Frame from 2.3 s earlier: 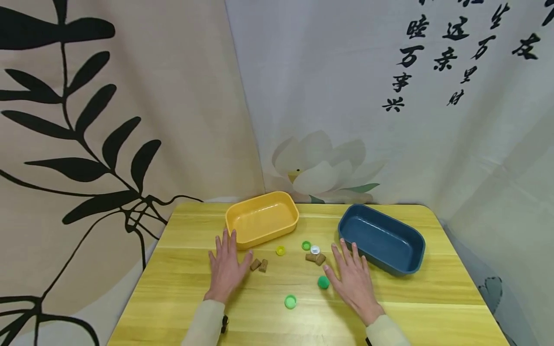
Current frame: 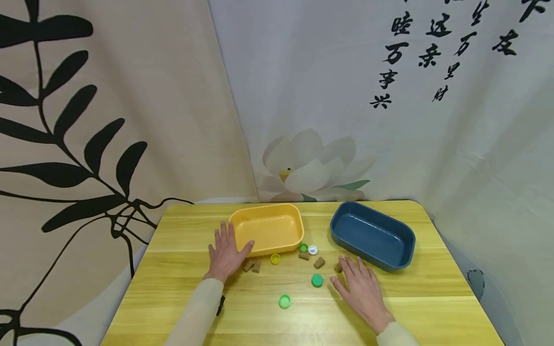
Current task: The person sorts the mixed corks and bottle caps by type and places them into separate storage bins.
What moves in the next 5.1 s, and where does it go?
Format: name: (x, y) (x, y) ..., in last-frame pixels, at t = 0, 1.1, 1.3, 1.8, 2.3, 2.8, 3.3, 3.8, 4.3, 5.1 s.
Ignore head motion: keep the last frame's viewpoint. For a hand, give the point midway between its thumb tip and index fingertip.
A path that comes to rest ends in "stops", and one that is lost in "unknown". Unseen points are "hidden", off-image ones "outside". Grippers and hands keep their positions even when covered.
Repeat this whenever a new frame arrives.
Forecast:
brown cork: (338, 267) (337, 268) (331, 261) (312, 241) (290, 229) (286, 229) (290, 239) stops
right hand: (330, 267) (333, 268) (326, 263) (307, 242) (286, 231) (280, 232) (299, 231) (311, 254) (317, 269) (319, 267)

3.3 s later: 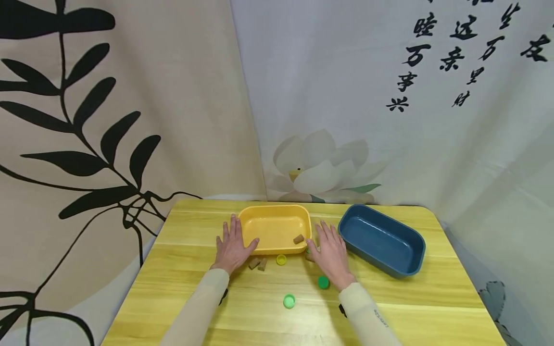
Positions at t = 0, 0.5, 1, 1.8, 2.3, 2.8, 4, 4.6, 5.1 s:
brown cork: (330, 270) (330, 270) (330, 270) (330, 270) (328, 274) (325, 267) (295, 234) (283, 234) (285, 247)
right hand: (306, 232) (318, 255) (323, 271) (325, 270) (325, 273) (322, 267) (293, 236) (279, 235) (282, 234)

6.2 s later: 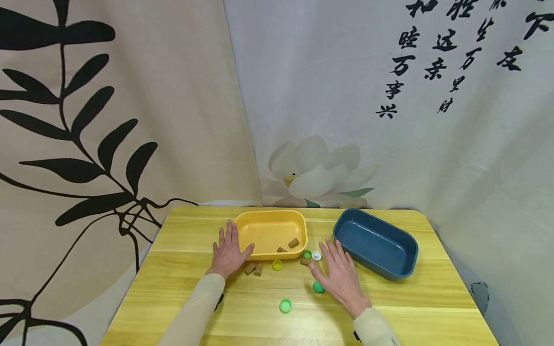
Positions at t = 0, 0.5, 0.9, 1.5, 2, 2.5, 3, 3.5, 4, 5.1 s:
dark blue plastic bin: (376, 244) (376, 244) (376, 244) (376, 244) (376, 244) (376, 244) (367, 249) (362, 253) hidden (366, 255)
light green bottle cap: (285, 306) (285, 306) (285, 306) (285, 306) (285, 306) (285, 306) (285, 306) (285, 306) (285, 306) (298, 296)
right hand: (310, 254) (309, 261) (300, 252) (321, 248) (381, 244) (403, 248) (395, 249) (389, 250) unknown

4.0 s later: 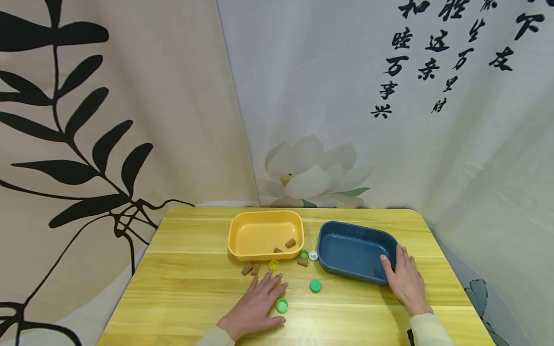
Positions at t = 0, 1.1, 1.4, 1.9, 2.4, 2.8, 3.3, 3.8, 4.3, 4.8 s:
light green bottle cap: (282, 306) (294, 297) (309, 282) (331, 262) (341, 255) (344, 253) (349, 250) stops
left hand: (282, 301) (292, 295) (306, 282) (328, 262) (338, 253) (340, 251) (331, 247) (306, 241) (308, 249) (312, 252)

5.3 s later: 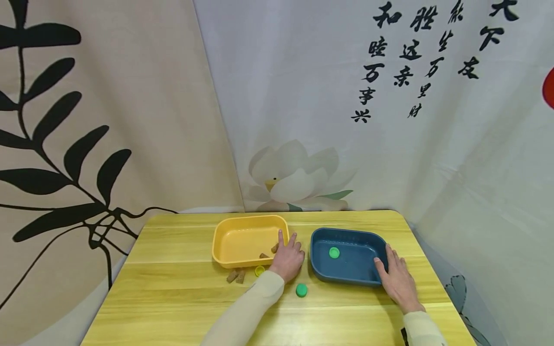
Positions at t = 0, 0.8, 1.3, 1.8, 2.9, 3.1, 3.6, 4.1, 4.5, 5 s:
white bottle cap: (301, 261) (298, 262) (310, 262) (329, 259) stops
left hand: (293, 256) (292, 259) (305, 261) (323, 258) (329, 259) (320, 264) (285, 272) (256, 267) (237, 262) (222, 256)

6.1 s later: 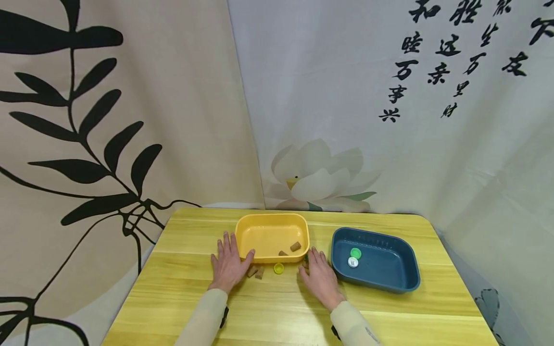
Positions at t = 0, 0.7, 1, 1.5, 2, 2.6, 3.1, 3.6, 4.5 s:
brown cork: (306, 265) (299, 277) (296, 283) (286, 291) stops
small lime green bottle cap: (307, 261) (304, 267) (303, 271) (303, 271) (303, 274) (309, 277) (323, 273) (344, 256) (346, 252)
right hand: (300, 257) (297, 263) (296, 267) (296, 268) (298, 273) (303, 277) (317, 273) (338, 256) (340, 252)

